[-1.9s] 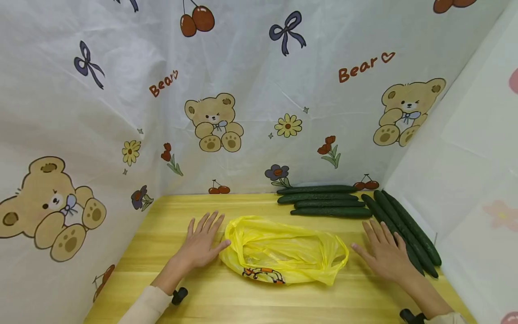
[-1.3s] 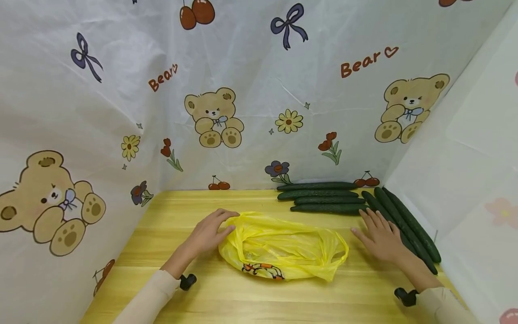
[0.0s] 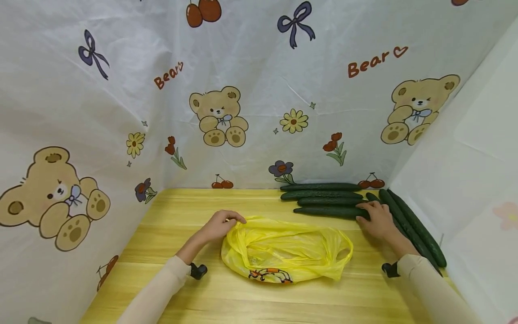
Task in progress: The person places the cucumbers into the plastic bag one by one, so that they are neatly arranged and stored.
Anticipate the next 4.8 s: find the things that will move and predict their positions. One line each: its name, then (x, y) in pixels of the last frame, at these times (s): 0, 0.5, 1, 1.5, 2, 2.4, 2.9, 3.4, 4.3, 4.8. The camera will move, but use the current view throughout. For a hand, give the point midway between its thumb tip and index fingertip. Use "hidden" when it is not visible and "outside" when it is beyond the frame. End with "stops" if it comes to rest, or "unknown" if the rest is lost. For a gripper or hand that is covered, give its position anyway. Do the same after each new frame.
dark green cucumber: (333, 212) (333, 213) (335, 214) (338, 216) (339, 213) (334, 214) (315, 225) (293, 229) (277, 236) (274, 232)
left hand: (244, 222) (248, 230) (246, 228) (247, 226) (247, 224) (248, 222) (246, 219) (246, 218) (248, 204) (249, 204)
right hand: (361, 212) (361, 215) (359, 217) (362, 220) (365, 217) (362, 218) (343, 225) (319, 225) (305, 232) (300, 227)

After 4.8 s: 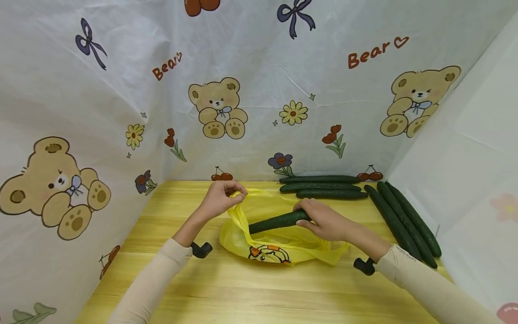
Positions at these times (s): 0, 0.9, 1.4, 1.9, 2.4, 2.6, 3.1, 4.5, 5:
right hand: (299, 219) (291, 211) (297, 210) (309, 206) (332, 195) (339, 189) (351, 190) (351, 201) (351, 199)

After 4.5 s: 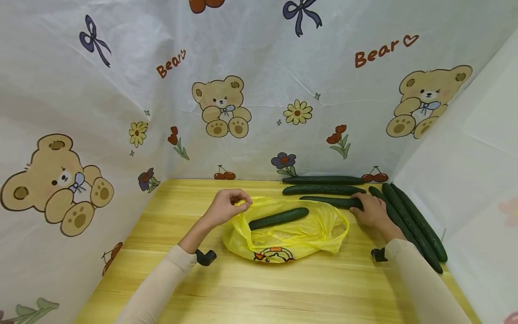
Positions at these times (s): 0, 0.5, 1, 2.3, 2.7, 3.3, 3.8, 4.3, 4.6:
dark green cucumber: (334, 202) (335, 201) (335, 195) (344, 198) (332, 205) (304, 214) (282, 222) (271, 223) (270, 224)
right hand: (355, 202) (355, 201) (355, 194) (368, 198) (356, 204) (327, 211) (305, 213) (289, 217) (284, 219)

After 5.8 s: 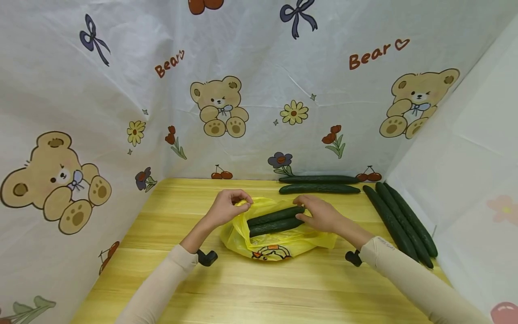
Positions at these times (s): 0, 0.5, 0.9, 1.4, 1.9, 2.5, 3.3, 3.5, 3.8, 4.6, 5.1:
dark green cucumber: (320, 188) (320, 188) (320, 188) (320, 188) (320, 188) (320, 190) (319, 190) (320, 188) (321, 186) (331, 185) (336, 190)
right hand: (299, 211) (330, 202) (342, 197) (348, 196) (345, 190) (342, 192) (344, 193) (343, 191) (344, 188) (361, 188) (370, 193)

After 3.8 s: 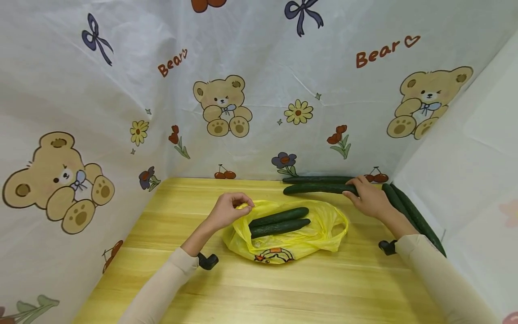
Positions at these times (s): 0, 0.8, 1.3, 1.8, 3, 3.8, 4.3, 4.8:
dark green cucumber: (325, 187) (336, 187) (341, 192) (339, 201) (283, 225) (277, 230) (278, 234) (279, 237)
right hand: (349, 190) (367, 190) (376, 196) (375, 205) (309, 219) (297, 227) (299, 231) (300, 231)

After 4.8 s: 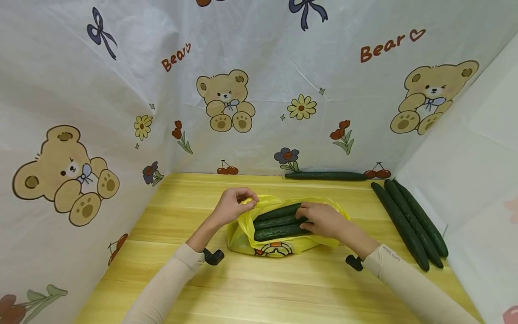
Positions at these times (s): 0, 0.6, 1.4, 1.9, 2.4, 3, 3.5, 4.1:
dark green cucumber: (404, 224) (404, 224) (404, 224) (404, 224) (406, 224) (410, 218) (409, 215) (410, 211)
right hand: (302, 226) (321, 219) (411, 236) (418, 242) (419, 242) (430, 232) (429, 224) (433, 220)

